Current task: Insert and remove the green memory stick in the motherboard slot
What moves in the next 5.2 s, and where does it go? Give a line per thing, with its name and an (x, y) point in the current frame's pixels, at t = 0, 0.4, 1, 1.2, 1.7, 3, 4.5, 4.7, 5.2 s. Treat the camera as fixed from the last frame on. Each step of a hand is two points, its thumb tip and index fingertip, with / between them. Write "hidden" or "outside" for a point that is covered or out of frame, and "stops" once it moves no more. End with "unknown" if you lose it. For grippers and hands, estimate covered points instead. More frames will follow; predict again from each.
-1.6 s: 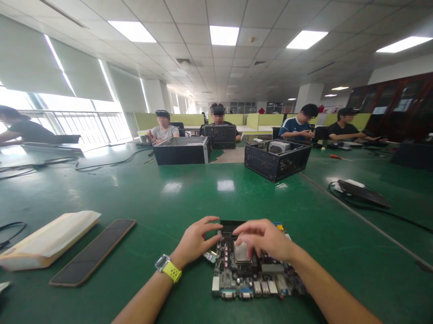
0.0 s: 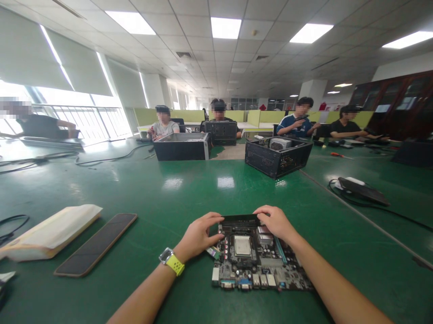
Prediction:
motherboard: (258, 251) (258, 251) (258, 251) (258, 251) (258, 251) (279, 221) (256, 248) stops
dark green memory stick: (239, 217) (239, 218) (239, 218) (239, 218) (238, 218) (258, 201) (233, 219) stops
left hand: (222, 236)/(226, 221) (221, 235)/(225, 220) (221, 235)/(225, 220) (221, 235)/(225, 220) (221, 235)/(225, 220) (215, 221)/(217, 218) (219, 229)/(223, 223) stops
right hand: (260, 215)/(253, 216) (260, 216)/(253, 217) (258, 217)/(253, 218) (257, 217)/(253, 218) (256, 217)/(253, 216) (248, 245)/(248, 245) (248, 217)/(246, 216) stops

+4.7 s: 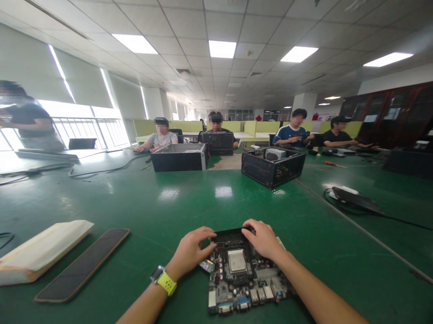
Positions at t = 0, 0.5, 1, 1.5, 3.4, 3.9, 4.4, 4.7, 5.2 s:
motherboard: (248, 269) (248, 269) (248, 269) (248, 269) (248, 269) (248, 269) (248, 269) (248, 269) (255, 255)
left hand: (214, 245)/(218, 238) (213, 245)/(217, 240) (203, 228)/(202, 234) (204, 230)/(200, 238) (208, 231)/(204, 240) (209, 233)/(205, 241) (211, 236)/(208, 238) (212, 238)/(208, 244) (209, 234)/(209, 237)
right hand: (244, 230)/(243, 228) (244, 231)/(243, 228) (202, 290)/(217, 274) (196, 318)/(212, 295) unknown

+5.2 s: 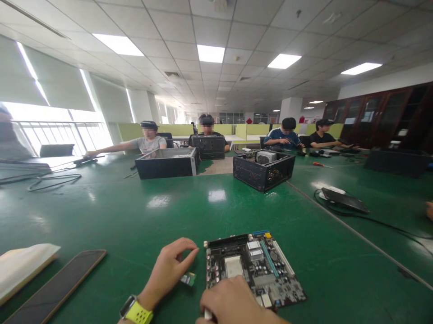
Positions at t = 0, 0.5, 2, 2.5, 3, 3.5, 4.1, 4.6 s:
motherboard: (249, 271) (280, 223) (242, 285) stops
green memory stick with white label: (187, 279) (187, 279) (187, 279) (187, 279) (187, 279) (208, 275) (204, 260) (192, 259)
dark green memory stick: (227, 239) (227, 239) (221, 249) stops
left hand: (198, 251)/(199, 254) (200, 251)/(200, 255) (205, 263)/(210, 253) (205, 262)/(209, 254) (204, 259)/(208, 254) (207, 262)/(208, 248) (206, 257)/(207, 249) (193, 254)/(196, 250)
right hand: (201, 320)/(208, 312) (261, 243)/(260, 244) (238, 244)/(233, 243) stops

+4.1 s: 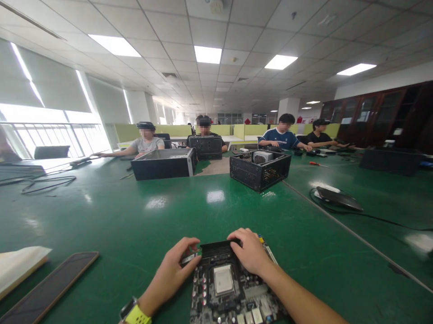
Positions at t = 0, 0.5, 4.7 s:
green memory stick with white label: (189, 257) (180, 256) (159, 269)
left hand: (199, 255)/(201, 248) (187, 254)/(190, 250) unknown

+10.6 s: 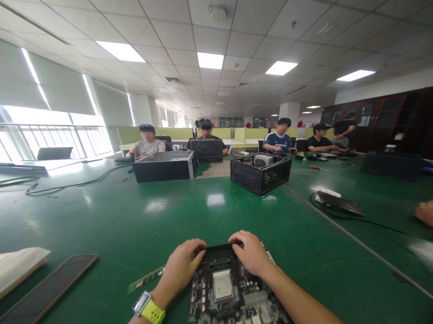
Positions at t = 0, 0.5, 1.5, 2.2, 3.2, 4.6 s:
left hand: (204, 252)/(207, 252) (204, 252)/(209, 246) (204, 254)/(207, 244) stops

